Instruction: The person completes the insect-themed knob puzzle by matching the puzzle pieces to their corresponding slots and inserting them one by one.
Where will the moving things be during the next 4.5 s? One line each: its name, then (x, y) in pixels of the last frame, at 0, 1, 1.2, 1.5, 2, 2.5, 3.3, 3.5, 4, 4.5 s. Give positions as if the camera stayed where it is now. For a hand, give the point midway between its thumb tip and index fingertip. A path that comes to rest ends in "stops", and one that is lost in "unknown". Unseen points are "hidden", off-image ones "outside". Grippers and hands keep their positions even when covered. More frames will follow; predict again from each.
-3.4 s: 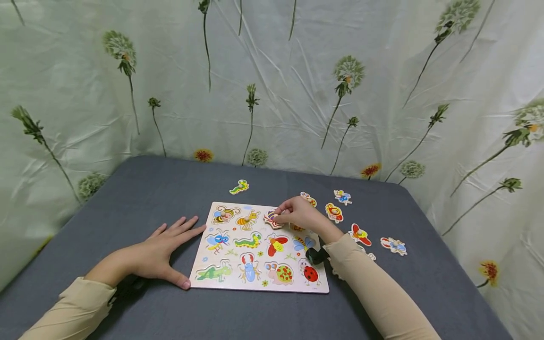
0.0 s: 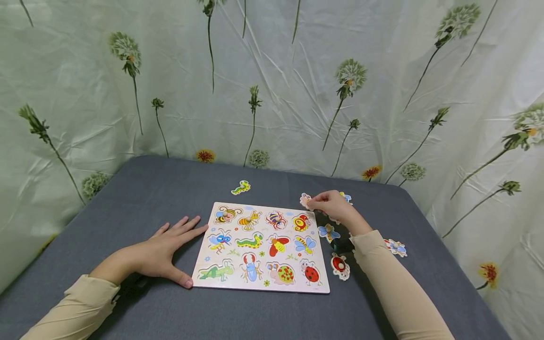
right hand: (306, 206) (332, 216) (333, 217) (333, 217) (333, 218) (334, 219) (333, 216) stops

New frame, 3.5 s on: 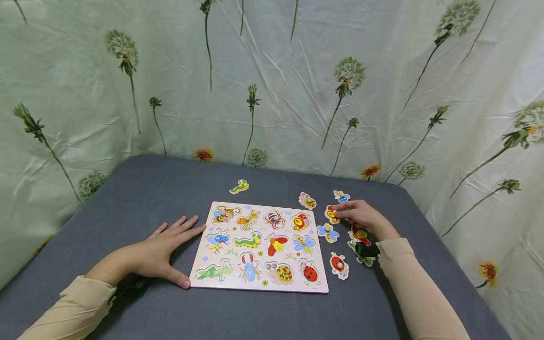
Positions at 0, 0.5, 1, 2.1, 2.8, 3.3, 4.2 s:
red and yellow bug puzzle piece: (333, 214) (333, 214) (334, 214) (319, 211) (303, 219) (298, 223) (298, 223)
right hand: (332, 213) (331, 213) (334, 214) (319, 211) (305, 218) (299, 222) (299, 223)

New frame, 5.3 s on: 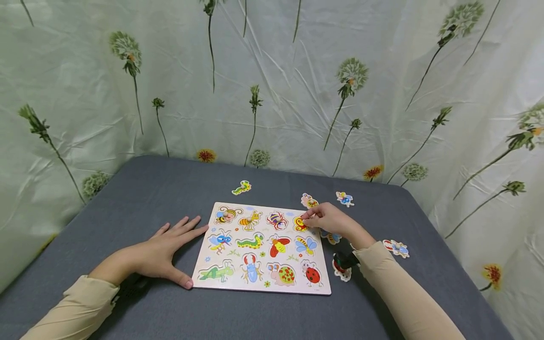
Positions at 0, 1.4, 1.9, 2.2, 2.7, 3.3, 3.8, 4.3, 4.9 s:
right hand: (301, 223) (341, 195) (344, 195) (343, 196) (343, 196) (343, 198) (345, 200) (345, 201) (345, 205)

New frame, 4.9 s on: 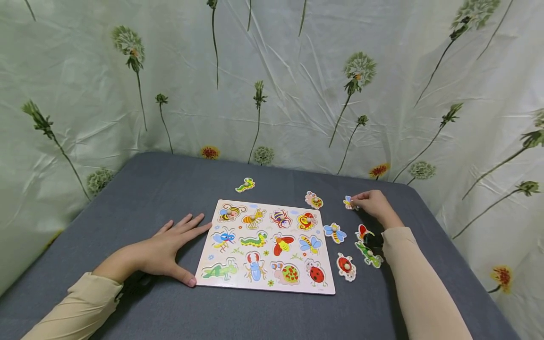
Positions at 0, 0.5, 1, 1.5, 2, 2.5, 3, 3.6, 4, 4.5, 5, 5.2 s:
blue fly puzzle piece: (351, 203) (352, 206) (352, 205) (349, 204) (348, 203) (336, 200) (320, 201) (299, 206) (281, 214) (269, 220) (260, 223) (256, 224)
right hand: (350, 203) (351, 206) (351, 206) (349, 206) (347, 204) (336, 200) (321, 202) (298, 207) (280, 215) (267, 220) (257, 224) (254, 226)

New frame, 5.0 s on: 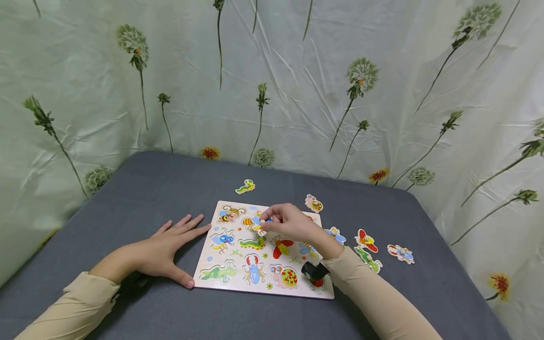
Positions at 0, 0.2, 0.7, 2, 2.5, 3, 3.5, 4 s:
blue fly puzzle piece: (260, 225) (256, 226) (251, 227) (223, 240) stops
right hand: (258, 226) (254, 228) (247, 231) (222, 242) (217, 244) (216, 244) (216, 244) (227, 228)

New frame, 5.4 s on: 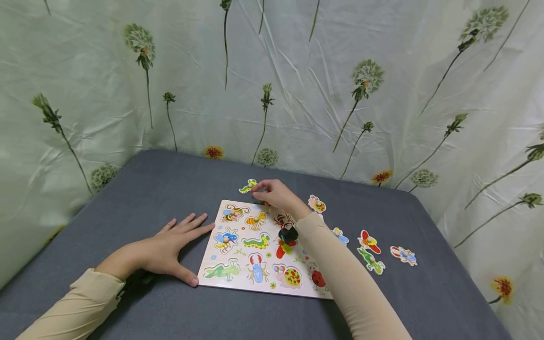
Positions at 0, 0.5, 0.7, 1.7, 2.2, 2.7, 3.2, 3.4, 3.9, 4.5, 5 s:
green caterpillar puzzle piece: (248, 187) (249, 188) (249, 188) (253, 193) (254, 194) (253, 194) (257, 194) (258, 193) (257, 196) (258, 202) (257, 208)
right hand: (249, 194) (245, 188) (245, 188) (250, 194) (251, 194) (251, 195) (255, 194) (256, 194) (256, 196) (257, 202) (258, 208)

